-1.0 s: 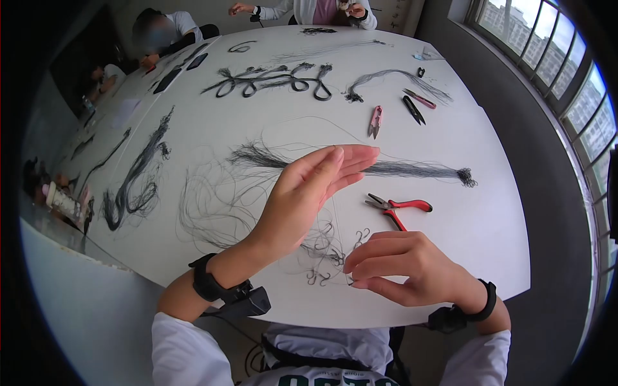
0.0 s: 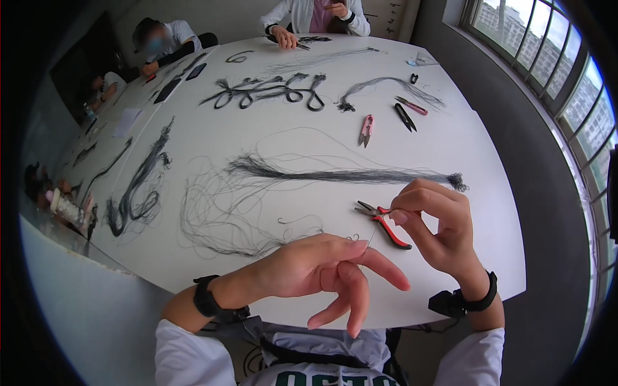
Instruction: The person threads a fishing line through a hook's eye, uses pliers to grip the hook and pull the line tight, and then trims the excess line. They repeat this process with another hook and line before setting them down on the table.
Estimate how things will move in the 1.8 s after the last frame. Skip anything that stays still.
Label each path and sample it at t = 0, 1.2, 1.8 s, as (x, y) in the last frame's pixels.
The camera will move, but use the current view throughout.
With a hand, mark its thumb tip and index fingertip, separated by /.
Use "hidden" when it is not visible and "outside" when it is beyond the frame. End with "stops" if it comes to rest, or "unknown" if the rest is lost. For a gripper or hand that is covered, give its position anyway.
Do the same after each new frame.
small metal fishing hook: (385, 213) hidden (329, 256)
thin strand of fishing line: (372, 236) hidden (335, 216)
left hand: (360, 237)/(393, 285) (342, 128)/(404, 256) (334, 149)/(359, 209)
right hand: (395, 213)/(396, 216) (369, 180)/(367, 176) (356, 256)/(339, 249)

